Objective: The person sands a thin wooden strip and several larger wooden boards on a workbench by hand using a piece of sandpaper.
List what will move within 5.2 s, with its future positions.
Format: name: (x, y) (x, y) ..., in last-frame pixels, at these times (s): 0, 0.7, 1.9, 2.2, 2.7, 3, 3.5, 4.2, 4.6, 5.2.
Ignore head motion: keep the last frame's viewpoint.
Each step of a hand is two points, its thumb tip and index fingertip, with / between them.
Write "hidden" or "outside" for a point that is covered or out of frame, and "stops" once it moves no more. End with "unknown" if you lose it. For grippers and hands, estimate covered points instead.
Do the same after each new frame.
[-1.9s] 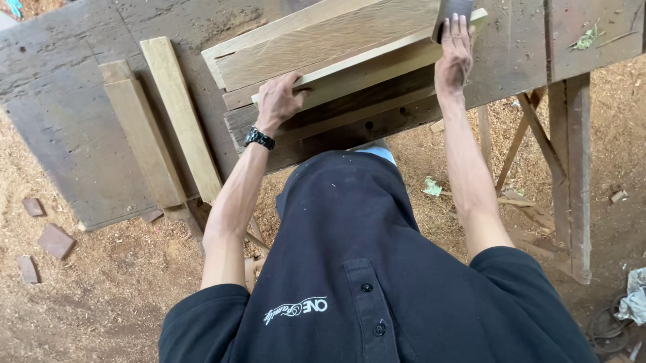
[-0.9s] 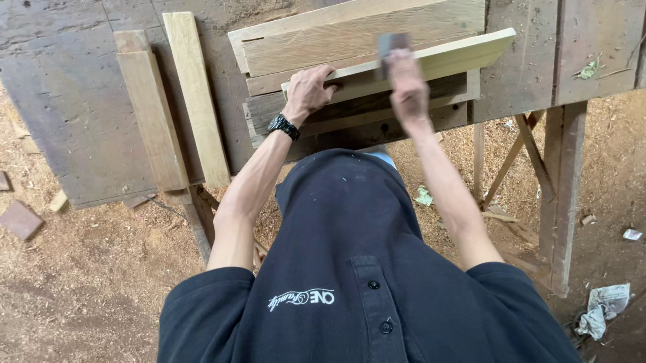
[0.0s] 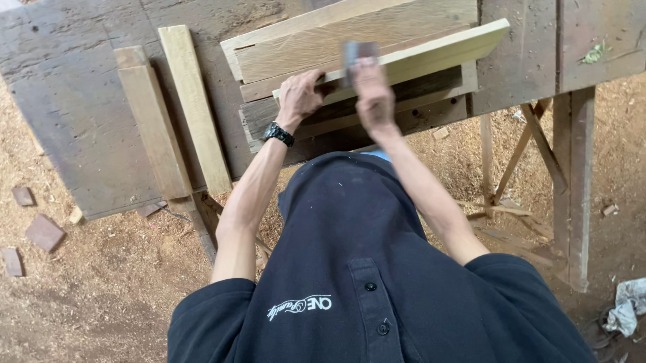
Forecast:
pale thin wooden board: (394, 67) (395, 69) (392, 66) (391, 67) (390, 65) (381, 70) (388, 68) (385, 64) (380, 73) (388, 70)
dark brown sandpaper piece: (360, 61) (348, 63) (415, 57) (433, 37) (429, 35) (386, 44) (382, 46) (425, 24) (389, 46) (366, 59)
left hand: (325, 88)/(324, 75) (332, 87)/(322, 76) (327, 86)/(322, 75) (325, 87)/(319, 72) (328, 85)/(321, 70) (328, 86)/(320, 72) (329, 87)/(323, 72) (328, 79)/(315, 66) (331, 93)/(320, 78) (333, 107)/(331, 92)
right hand: (358, 83)/(354, 69) (368, 81)/(354, 65) (414, 84)/(409, 61) (422, 67)/(427, 42) (424, 66)/(443, 45) (391, 70)/(388, 54) (384, 73)/(382, 60) (422, 52)/(423, 36) (398, 69)/(397, 57) (384, 74)/(386, 63)

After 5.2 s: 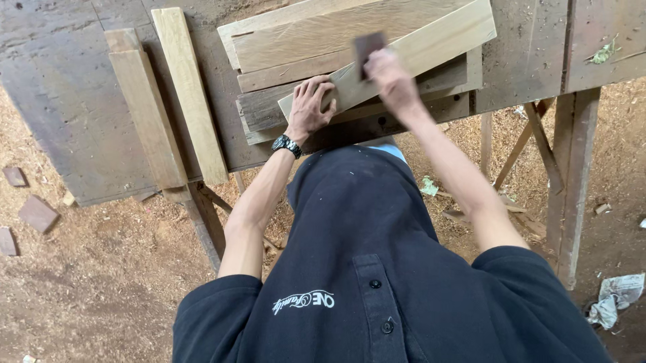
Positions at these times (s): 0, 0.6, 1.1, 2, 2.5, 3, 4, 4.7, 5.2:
pale thin wooden board: (392, 65) (387, 63) (392, 62) (375, 68) (364, 63) (361, 58) (394, 45) (388, 51) (394, 45)
dark brown sandpaper piece: (369, 52) (375, 43) (350, 65) (453, 80) (435, 53) (357, 67) (383, 48) outside (365, 53)
left hand: (333, 102)/(332, 86) (327, 97)/(330, 88) (334, 100)/(330, 86) (331, 133)/(330, 114) (328, 129)/(316, 127) (323, 125)/(314, 120) (344, 113)/(341, 87) (340, 114)/(342, 88) (339, 112)/(340, 89)
right hand: (387, 69)/(390, 57) (391, 58)/(387, 55) (364, 86)/(349, 78) (464, 95)/(465, 86) (445, 50)/(447, 49) (349, 92)/(341, 81) (386, 71)/(373, 66) (414, 27)/(401, 28) (378, 75)/(361, 77)

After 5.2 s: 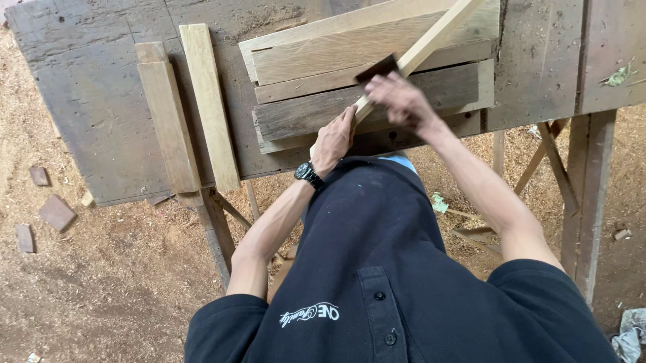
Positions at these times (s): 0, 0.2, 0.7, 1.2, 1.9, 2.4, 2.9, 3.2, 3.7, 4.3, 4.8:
pale thin wooden board: (406, 65) (401, 69) (402, 66) (408, 59) (416, 51) (403, 59) (402, 61) (412, 56) (411, 57) (410, 59) (401, 66)
dark brown sandpaper piece: (378, 72) (451, 5) (427, 29) (399, 52) outside outside (450, 5) outside outside outside outside
right hand: (390, 92)/(373, 94) (439, 25)/(428, 27) (422, 52)/(412, 51) (407, 74)/(392, 73) (461, 5)/outside (444, 33)/(438, 17) (449, 34)/(440, 29) outside outside outside (451, 16)/(444, 7)

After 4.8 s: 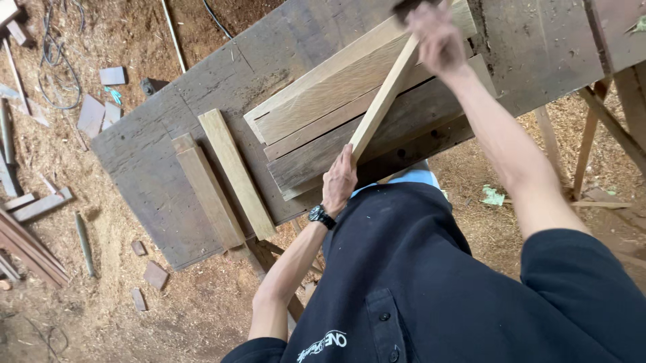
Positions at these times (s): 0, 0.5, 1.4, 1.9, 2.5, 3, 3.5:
dark brown sandpaper piece: (414, 8) (371, 101) (402, 39) outside outside (421, 23) (360, 110)
right hand: (418, 38)/(409, 33) (381, 116)/(371, 113) (407, 57)/(398, 59) (448, 11)/(434, 9) (441, 14)/(430, 9) (417, 42)/(414, 47) (384, 123)/(367, 126)

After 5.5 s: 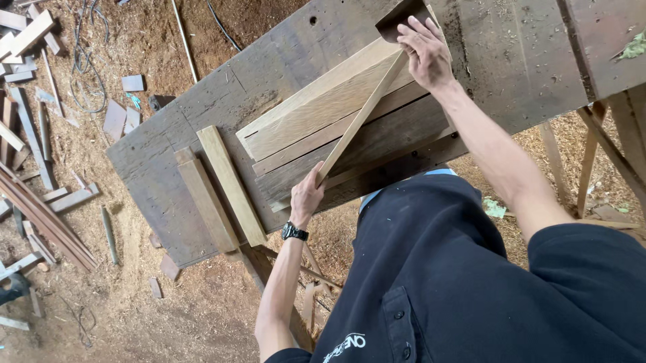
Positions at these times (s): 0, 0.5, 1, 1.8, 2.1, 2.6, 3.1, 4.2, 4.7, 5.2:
pale thin wooden board: (366, 109) (362, 111) (359, 116) (351, 128) (355, 119) (355, 126) (358, 125) (351, 129) (356, 122) (362, 115)
dark brown sandpaper piece: (402, 20) (395, 27) (355, 101) (391, 51) (344, 118) (356, 88) (385, 58) (376, 68) (367, 77) (359, 104)
right hand: (401, 48)/(398, 40) (397, 59)/(392, 45) (370, 120)/(358, 118) (381, 73)/(379, 70) (355, 137)/(344, 133) (359, 112)/(353, 106) (381, 83)/(377, 78) (372, 94)/(367, 86) (376, 98)/(367, 96) (379, 109)/(368, 107)

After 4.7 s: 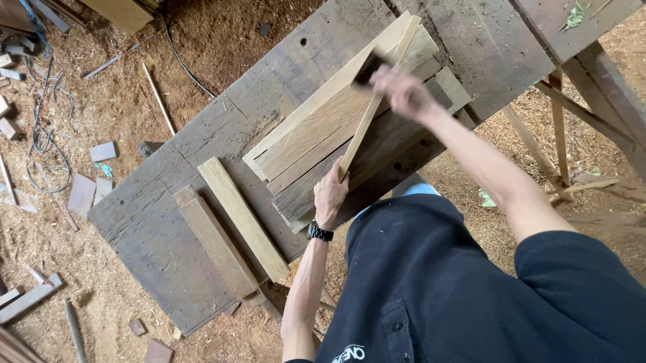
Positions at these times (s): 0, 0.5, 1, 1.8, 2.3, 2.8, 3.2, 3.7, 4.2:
dark brown sandpaper piece: (372, 71) (370, 97) (368, 103) (409, 9) (398, 13) (382, 45) (358, 128) (354, 98) (378, 104)
left hand: (348, 173)/(340, 157) (348, 174)/(338, 156) (346, 180)/(337, 159) (349, 177)/(340, 159) (347, 175)/(338, 157) (344, 172)/(336, 157) (343, 172)/(334, 161) (340, 169)/(328, 163) (346, 168)/(334, 167)
right hand: (385, 87)/(375, 89) (390, 97)/(379, 97) (387, 104)/(380, 108) (417, 33)/(399, 19) (401, 35)/(393, 32) (397, 60)/(398, 52) (372, 138)/(365, 140) (367, 112)/(361, 112) (400, 86)/(398, 92)

